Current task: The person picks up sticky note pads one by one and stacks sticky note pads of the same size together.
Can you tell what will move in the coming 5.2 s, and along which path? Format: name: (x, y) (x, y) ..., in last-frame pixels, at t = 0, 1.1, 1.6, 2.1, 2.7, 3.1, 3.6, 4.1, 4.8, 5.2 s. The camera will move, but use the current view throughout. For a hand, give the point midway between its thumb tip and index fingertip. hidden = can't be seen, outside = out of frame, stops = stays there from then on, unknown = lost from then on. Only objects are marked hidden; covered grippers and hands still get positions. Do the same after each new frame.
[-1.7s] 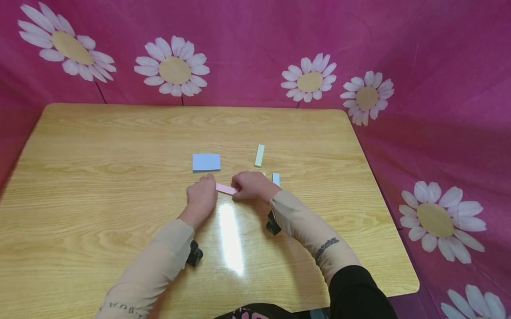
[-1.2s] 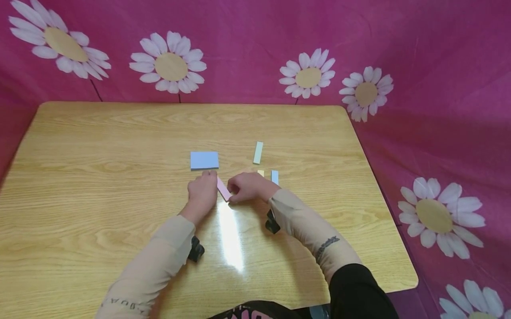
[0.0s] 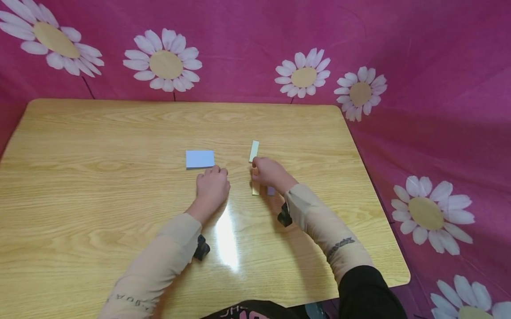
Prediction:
left hand: (230, 178) (257, 187) (257, 187) (252, 187) (252, 188) (251, 189) (249, 189) (245, 186) (239, 179) (240, 179)

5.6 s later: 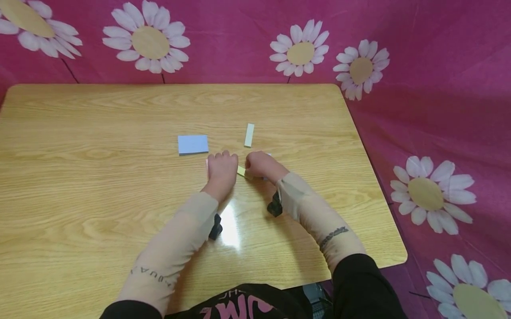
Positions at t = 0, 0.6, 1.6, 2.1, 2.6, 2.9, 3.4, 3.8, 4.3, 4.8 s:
narrow yellow sticky note pad: (242, 171) (241, 171) (238, 168) (236, 167) (226, 164) (219, 164) (212, 166) stops
left hand: (236, 164) (240, 161) (215, 181) (216, 182) (216, 183) (215, 182) (213, 183) (214, 183) stops
right hand: (253, 172) (249, 178) (245, 175) (242, 173) (232, 167) (226, 166) (218, 169) stops

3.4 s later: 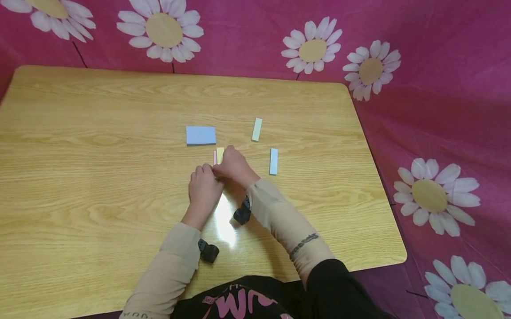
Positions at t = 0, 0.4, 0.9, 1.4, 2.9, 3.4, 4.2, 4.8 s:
right hand: (226, 162) (224, 161) (223, 162) (226, 164) (268, 150) (278, 156) (277, 159) (272, 161)

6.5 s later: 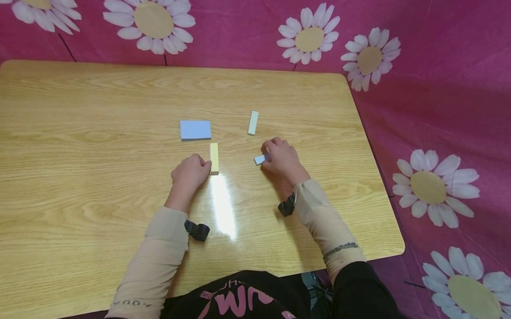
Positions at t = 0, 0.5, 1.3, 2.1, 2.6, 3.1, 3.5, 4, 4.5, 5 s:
narrow light blue sticky note pad: (263, 159) (264, 158) (265, 160) (268, 160) (271, 157) (273, 156) (270, 156) (270, 156) (270, 156) (265, 156)
right hand: (266, 156) (265, 148) (266, 155) (266, 160) (276, 155) (278, 158) (274, 158) (274, 157) (274, 157) (270, 156)

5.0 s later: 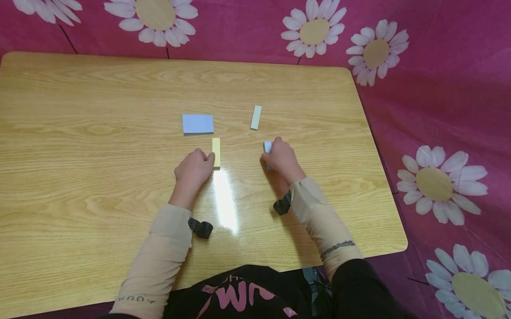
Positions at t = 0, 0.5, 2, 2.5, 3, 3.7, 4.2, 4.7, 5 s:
narrow light blue sticky note pad: (268, 152) (258, 152) (222, 148) (217, 148) stops
right hand: (272, 152) (262, 152) (227, 149) (222, 149) (222, 147) (222, 148) (222, 148) (223, 146) (230, 140)

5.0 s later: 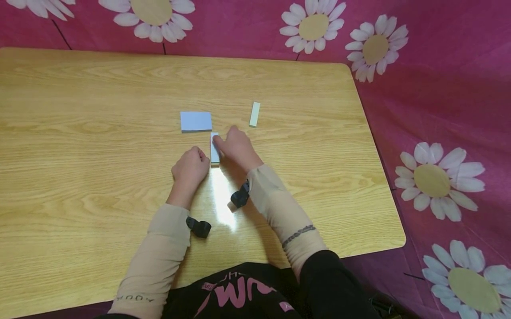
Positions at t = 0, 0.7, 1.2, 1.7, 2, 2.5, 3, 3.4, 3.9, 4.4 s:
right hand: (228, 137) (241, 131) (251, 128) (259, 126) (262, 123) (264, 116) (264, 115) (266, 117) (263, 121) (262, 126)

